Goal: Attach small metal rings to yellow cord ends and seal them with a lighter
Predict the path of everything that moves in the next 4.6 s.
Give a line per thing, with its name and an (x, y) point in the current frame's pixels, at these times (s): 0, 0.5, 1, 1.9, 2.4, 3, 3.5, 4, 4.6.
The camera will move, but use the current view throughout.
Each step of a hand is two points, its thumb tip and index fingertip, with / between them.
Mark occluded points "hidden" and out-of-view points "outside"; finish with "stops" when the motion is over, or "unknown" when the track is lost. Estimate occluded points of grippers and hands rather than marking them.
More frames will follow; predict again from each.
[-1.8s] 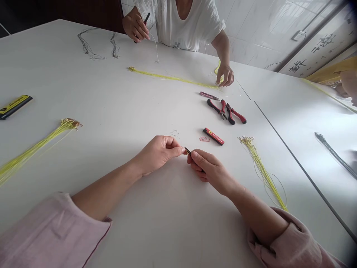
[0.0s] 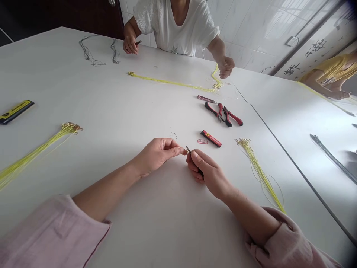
black thread snips: (195, 162) (193, 162) (193, 163) (193, 163) (193, 162) (193, 162) (200, 151) (202, 151) (205, 150)
thin yellow cord: (185, 152) (184, 150) (184, 150) (185, 150) (185, 150) (185, 151) (187, 154) (188, 156) (191, 159)
left hand: (185, 148)/(181, 156) (185, 147)/(182, 154) (186, 147)/(182, 155) (186, 147)/(183, 155) (187, 148)/(183, 155) (187, 149)/(184, 155) (188, 153)/(185, 158) (189, 156)/(185, 158) (189, 159)/(188, 161)
right hand: (193, 152)/(191, 165) (193, 151)/(190, 166) (192, 152)/(189, 167) (192, 151)/(190, 167) (192, 151)/(192, 167) (192, 151)/(192, 166) (190, 154)/(193, 160) (192, 157)/(194, 159) (193, 159)/(197, 162)

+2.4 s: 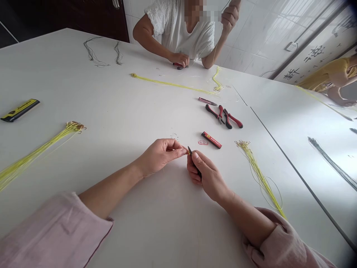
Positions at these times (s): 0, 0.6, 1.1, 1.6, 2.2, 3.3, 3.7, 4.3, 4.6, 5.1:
black thread snips: (195, 163) (195, 162) (201, 152) (203, 152) (206, 151) (226, 141) (228, 142) (234, 146) stops
red lighter: (211, 140) (211, 140) (211, 140) (211, 140) (211, 140) (211, 140) (212, 139) (200, 155) (199, 155) (199, 159)
thin yellow cord: (187, 151) (187, 152) (189, 154) (190, 157) (192, 160) (188, 214) (188, 216) (189, 157) (193, 160) (194, 162)
left hand: (189, 149)/(185, 156) (189, 150)/(185, 156) (190, 153)/(187, 158) (191, 157)/(186, 159) (191, 160)/(190, 161) (189, 154)/(185, 158) (191, 157)/(185, 160) (189, 155)/(187, 162) (194, 159)/(193, 165) (194, 161)/(193, 166)
right hand: (194, 152)/(194, 168) (194, 152)/(193, 166) (192, 155)/(195, 161) (193, 158)/(195, 160) (195, 160)/(198, 163) (224, 141)/(225, 137) (213, 138)/(212, 134) (200, 142)/(193, 155) (199, 142)/(195, 161) (198, 152)/(198, 164)

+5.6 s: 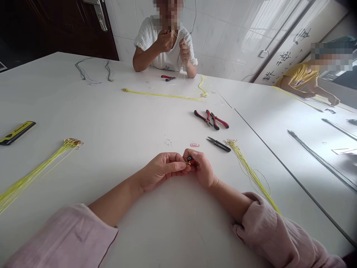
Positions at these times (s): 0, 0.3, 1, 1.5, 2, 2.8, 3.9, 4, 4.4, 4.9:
red lighter: (191, 162) (191, 162) (191, 162) (191, 163) (191, 162) (194, 146) (192, 151) (192, 150) (193, 152) (192, 156)
thin yellow cord: (187, 165) (187, 165) (186, 165) (185, 165) (185, 164) (183, 157) (181, 157) (180, 156) (180, 158) (180, 160)
left hand: (187, 164)/(185, 169) (186, 163)/(186, 168) (186, 164)/(184, 169) (185, 164)/(183, 169) (184, 164)/(183, 169) (183, 158)/(180, 161) (180, 156)/(178, 159) (180, 155)/(178, 159) (181, 156)/(178, 161) (182, 158)/(178, 162)
right hand: (192, 153)/(191, 165) (191, 154)/(190, 166) (190, 155)/(189, 167) (190, 155)/(189, 168) (190, 155)/(188, 168) (190, 148)/(186, 157) (184, 155)/(188, 162) (184, 152)/(188, 159) (182, 157)/(186, 162) (182, 160)/(184, 162)

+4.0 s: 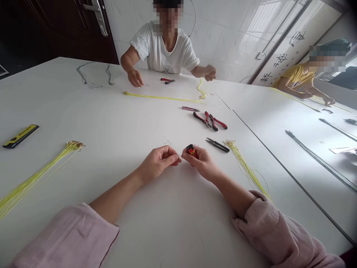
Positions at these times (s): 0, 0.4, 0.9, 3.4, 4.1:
red lighter: (191, 151) (192, 153) (191, 156) (204, 113) (237, 137)
right hand: (184, 153)/(188, 160) (182, 158)/(186, 163) (182, 161)/(184, 163) (197, 121)/(205, 124) (231, 142)/(236, 143)

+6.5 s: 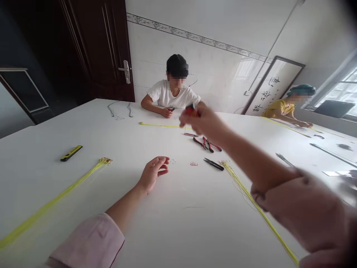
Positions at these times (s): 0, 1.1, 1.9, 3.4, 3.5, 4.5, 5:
red lighter: (192, 112) (180, 162) (183, 161) hidden hidden (191, 161) (194, 169)
thin yellow cord: (191, 207) (171, 167) (173, 166) (162, 191) (156, 206) (154, 209) (151, 214)
left hand: (165, 158)/(169, 161) (171, 163)/(170, 166) (171, 164)/(171, 169) (168, 163)/(168, 167) (170, 164)/(169, 167) (177, 167)/(176, 172) (172, 164)/(169, 169)
right hand: (179, 124)/(183, 124) (175, 167)/(175, 170) (176, 165)/(178, 171) outside (151, 267)/(147, 265) (191, 167)/(192, 165) (197, 174)/(195, 169)

